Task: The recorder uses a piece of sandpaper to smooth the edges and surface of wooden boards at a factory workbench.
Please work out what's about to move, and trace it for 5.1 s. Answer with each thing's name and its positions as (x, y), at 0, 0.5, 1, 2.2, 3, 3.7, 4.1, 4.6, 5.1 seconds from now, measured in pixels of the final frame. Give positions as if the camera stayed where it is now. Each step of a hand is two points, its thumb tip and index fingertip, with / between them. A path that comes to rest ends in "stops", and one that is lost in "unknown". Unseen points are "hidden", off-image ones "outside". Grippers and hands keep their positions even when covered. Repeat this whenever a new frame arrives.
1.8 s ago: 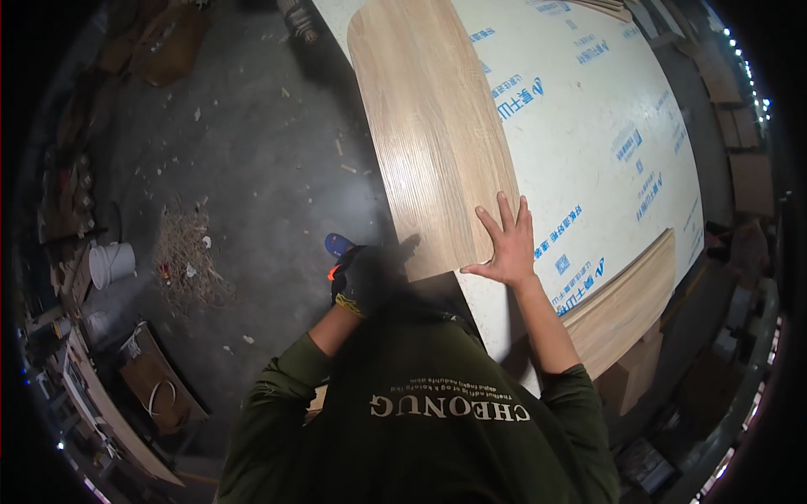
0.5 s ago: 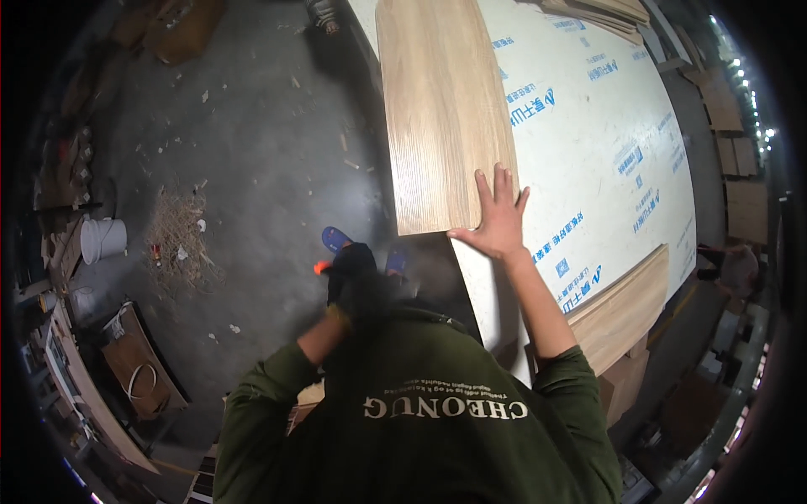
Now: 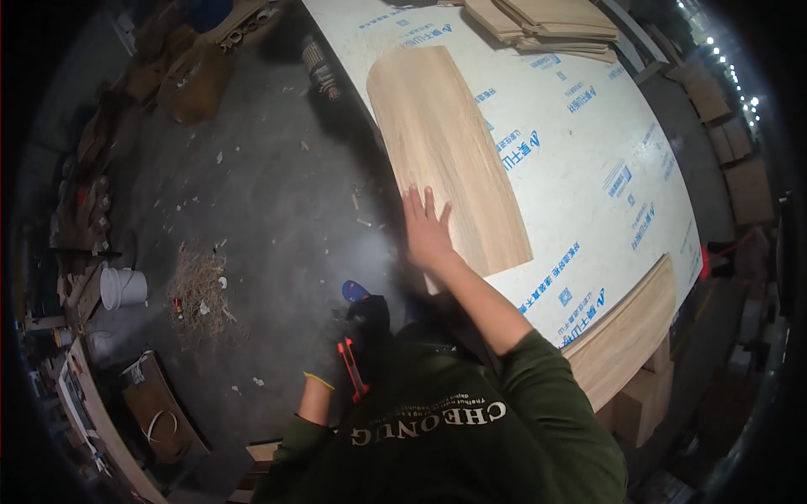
wooden board with rounded corner: (449, 154) (460, 176) (472, 160) (469, 188) (478, 208) (486, 213) (478, 207) stops
orange utility knife: (351, 363) (350, 338) (303, 293) (293, 189) (329, 216) (329, 304) (350, 286) (345, 286) (343, 285)
left hand: (336, 314)/(343, 305) (339, 300)/(353, 305) (286, 270)/(299, 274) (307, 154)/(315, 153) (349, 200)/(350, 197) (330, 302)/(337, 300) (349, 299)/(341, 278) (342, 294)/(336, 279) (342, 293)/(335, 272)
right hand: (419, 238)/(414, 196) (424, 247)/(429, 206) (368, 109)/(397, 86) (427, 115)/(434, 117) (380, 246)/(372, 246) (359, 250)/(350, 251) (387, 232)/(362, 237) (379, 236)/(363, 240) (378, 238)/(363, 241)

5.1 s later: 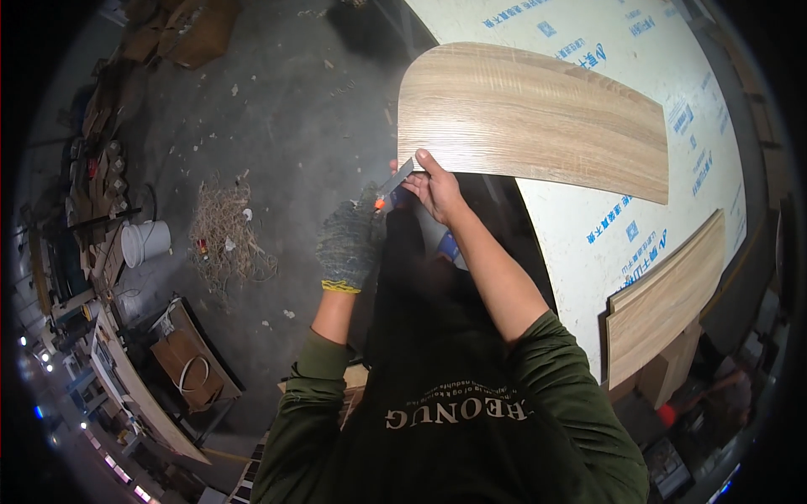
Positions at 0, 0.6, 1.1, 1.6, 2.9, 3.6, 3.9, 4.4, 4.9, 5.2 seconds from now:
wooden board with rounded corner: (533, 116) (533, 116) (532, 116) (531, 117) (535, 122) (534, 121) (547, 138) stops
orange utility knife: (380, 204) (379, 190) (377, 167) (378, 142) (383, 177) (384, 164) (410, 212) (411, 202) (413, 187) (418, 164)
left hand: (379, 214)/(370, 189) (378, 199)/(369, 179) (373, 177)/(365, 160) (374, 151)/(368, 133) (380, 186)/(373, 165) (383, 171)/(380, 150) (409, 221)/(407, 194) (406, 213)/(403, 190) (407, 196)/(404, 172) (413, 171)/(412, 146)
right hand: (420, 148)/(402, 153) (419, 148)/(401, 153) (418, 149)/(400, 151) (417, 152)/(399, 153) (447, 216)/(438, 218) (463, 238)/(463, 244) (483, 267)/(458, 257) (454, 218)/(437, 213) stops

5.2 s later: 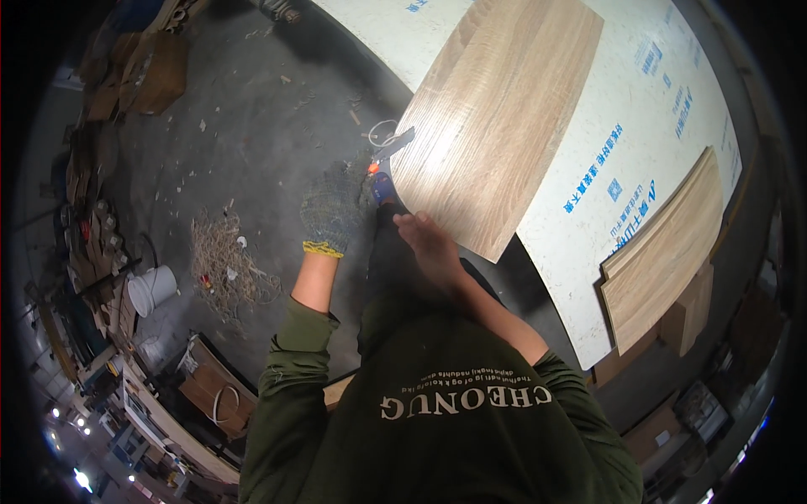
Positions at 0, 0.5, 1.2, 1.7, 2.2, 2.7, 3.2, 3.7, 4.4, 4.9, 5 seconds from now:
wooden board with rounded corner: (501, 113) (494, 100) (465, 110) (469, 102) (468, 104) (467, 105) (464, 95) (486, 105) (432, 89) (425, 83) (424, 84)
orange utility knife: (373, 169) (394, 135) (388, 195) (388, 184) (382, 151) (375, 106) (367, 51) (388, 83) (329, 91) (316, 73) (311, 71)
left hand: (370, 177)/(364, 153) (391, 144)/(383, 126) (386, 205)/(377, 183) (385, 194)/(378, 173) (381, 160)/(373, 138) (375, 111)/(367, 91) (368, 57)/(358, 45) (389, 88)/(382, 73) (325, 99)/(319, 86) (311, 80)/(306, 79) (306, 76)/(299, 74)
right hand: (421, 217)/(405, 218) (445, 229)/(432, 226) (466, 253)/(465, 233) (465, 249)/(464, 227) (465, 249)/(463, 228) (466, 254)/(464, 232) (471, 263)/(470, 246) (567, 146)/(576, 145) (481, 70)/(508, 58) stops

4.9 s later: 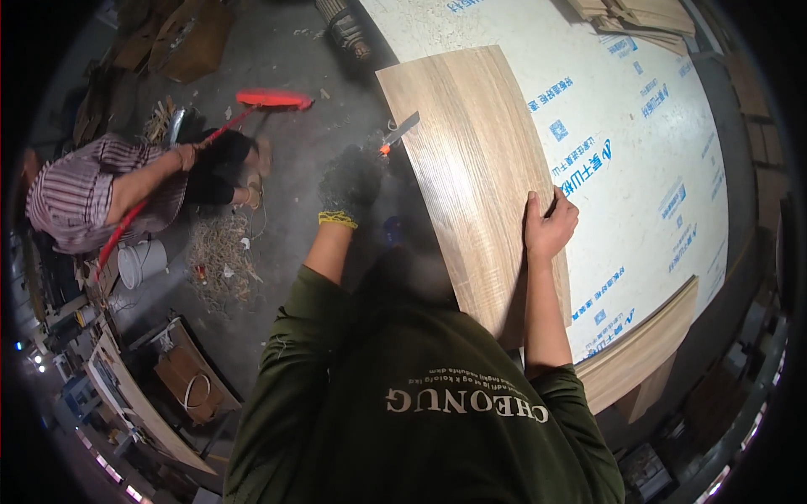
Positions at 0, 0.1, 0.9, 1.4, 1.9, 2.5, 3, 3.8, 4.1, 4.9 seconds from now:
orange utility knife: (385, 150) (379, 143) (329, 91) (368, 150) (328, 183) hidden hidden hidden (360, 209) (321, 132)
left hand: (379, 158)/(371, 150) (373, 150)/(365, 141) (324, 98)/(314, 94) (371, 160)/(366, 154) (375, 155)/(378, 148) (380, 85)/(383, 70) (394, 125)/(401, 106) (386, 93)/(395, 74) (415, 157)/(423, 141) (378, 76)/(384, 60)
right hand: (532, 196)/(557, 188) (532, 196)/(557, 188) (537, 200)/(560, 194) (542, 201)/(562, 195) (545, 202)/(565, 196) (544, 202)/(564, 197) (545, 203)/(564, 198) (542, 200)/(563, 196) (539, 195)/(560, 191) (549, 296)/(566, 274)

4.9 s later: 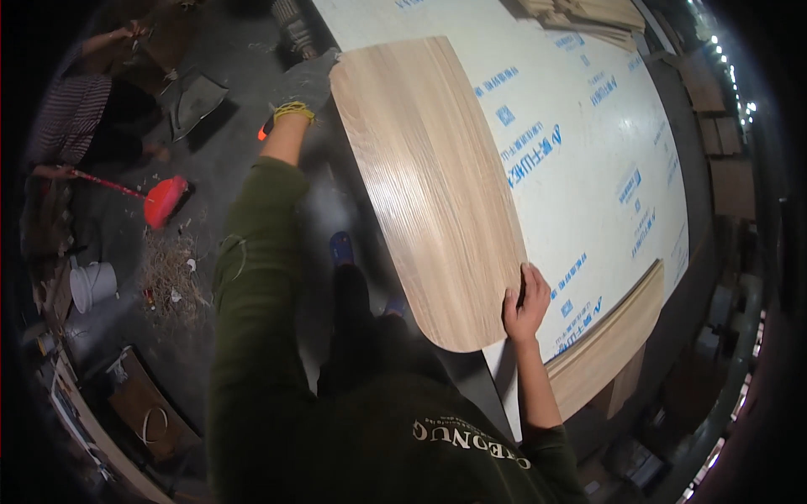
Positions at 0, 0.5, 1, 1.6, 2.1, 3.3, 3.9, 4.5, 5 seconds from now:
wooden board with rounded corner: (431, 186) (434, 204) (481, 248) (476, 241) (481, 238) (503, 222) (499, 216) (496, 210) (495, 201)
orange utility knife: (266, 130) hidden hidden (355, 366) (341, 336) (362, 317) (318, 297) (318, 324) (299, 279)
left hand: (325, 73)/(333, 58) (409, 307)/(421, 286) (406, 267)/(424, 248) (398, 353)/(405, 340) (409, 340)/(427, 323) (397, 265)/(397, 240) (385, 293)/(407, 276) (368, 301)/(400, 286) (363, 252)/(386, 227)
right hand: (509, 291)/(525, 265) (509, 291)/(524, 269) (475, 380)/(510, 342) (464, 372)/(498, 339) (461, 366)/(497, 333) (437, 348)/(477, 306) unknown

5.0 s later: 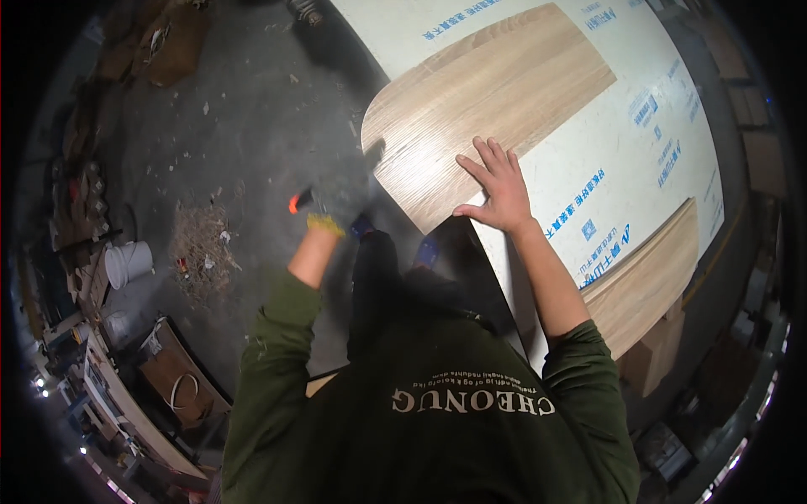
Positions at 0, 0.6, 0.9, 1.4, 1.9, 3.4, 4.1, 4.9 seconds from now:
wooden board with rounded corner: (487, 111) (483, 99) (473, 99) (483, 101) (461, 95) (481, 103) (513, 140) (527, 139)
orange utility knife: (300, 202) (330, 243) (351, 249) (389, 260) (343, 270) (348, 261) (355, 291) hidden
left hand: (361, 172)/(382, 147) (388, 208)/(397, 192) (383, 218)/(387, 201) (435, 260)/(432, 255) (403, 244)/(408, 233) (409, 232)/(419, 212) (376, 230)/(381, 222) (392, 214)/(394, 211)

